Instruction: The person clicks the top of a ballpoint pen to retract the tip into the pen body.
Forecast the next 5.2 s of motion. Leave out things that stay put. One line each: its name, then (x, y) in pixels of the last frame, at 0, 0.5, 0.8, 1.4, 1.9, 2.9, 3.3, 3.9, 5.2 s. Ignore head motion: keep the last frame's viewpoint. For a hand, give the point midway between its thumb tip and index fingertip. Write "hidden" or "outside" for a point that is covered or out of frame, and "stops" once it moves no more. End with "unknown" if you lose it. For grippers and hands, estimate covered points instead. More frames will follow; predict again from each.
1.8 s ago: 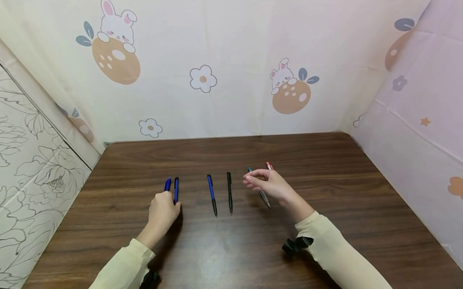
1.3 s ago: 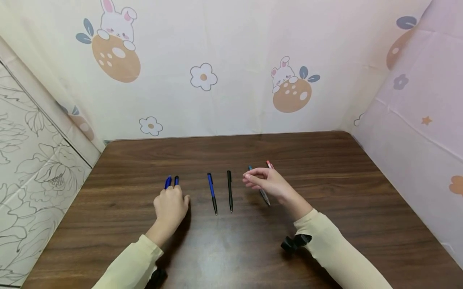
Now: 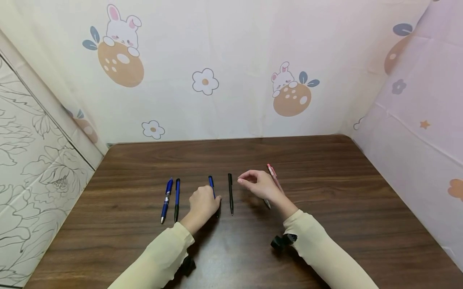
blue pen with black grip: (213, 194) (213, 193) (211, 192) (217, 193) (220, 194) (224, 197) (226, 195) (225, 191) (225, 186)
left hand: (223, 200) (220, 200) (216, 199) (224, 197) (227, 198) (232, 200) (234, 199) (234, 195) (233, 191)
right hand: (246, 181) (246, 181) (246, 181) (244, 181) (242, 179) (238, 173) (235, 171) (232, 166) (228, 160)

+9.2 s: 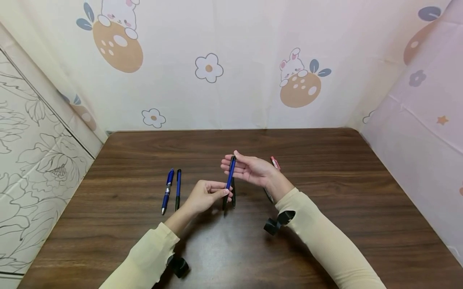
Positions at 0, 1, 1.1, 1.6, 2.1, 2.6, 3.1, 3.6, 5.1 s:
blue pen with black grip: (229, 184) (227, 181) (227, 181) (231, 185) (224, 184) (208, 181) (197, 183) (189, 188) (187, 190)
left hand: (237, 190) (237, 189) (237, 190) (233, 194) (225, 194) (210, 190) (199, 192) (196, 193) (200, 188)
right hand: (236, 154) (236, 154) (236, 154) (238, 159) (243, 161) (249, 163) (254, 165) (259, 168) (272, 171)

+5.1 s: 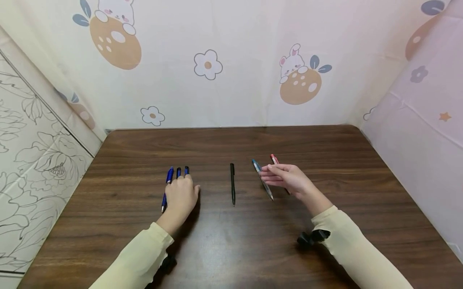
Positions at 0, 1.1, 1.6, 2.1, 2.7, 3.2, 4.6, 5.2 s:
left hand: (200, 186) (240, 186) (241, 189) (241, 191) (243, 189) (247, 191) stops
right hand: (272, 169) (269, 173) (262, 173) (258, 169) (253, 165) (250, 163) stops

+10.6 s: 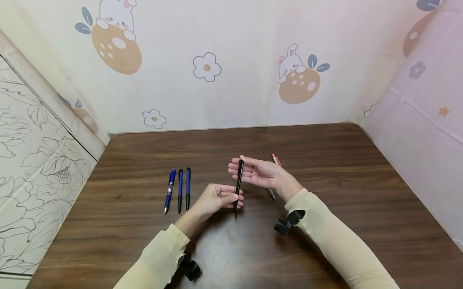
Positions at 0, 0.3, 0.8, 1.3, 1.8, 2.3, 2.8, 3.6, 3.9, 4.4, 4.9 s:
black ballpoint pen: (238, 186) (237, 186) (236, 185) (236, 185) (236, 185) (237, 185) (237, 186) (235, 187) (235, 188) (232, 190) (215, 190)

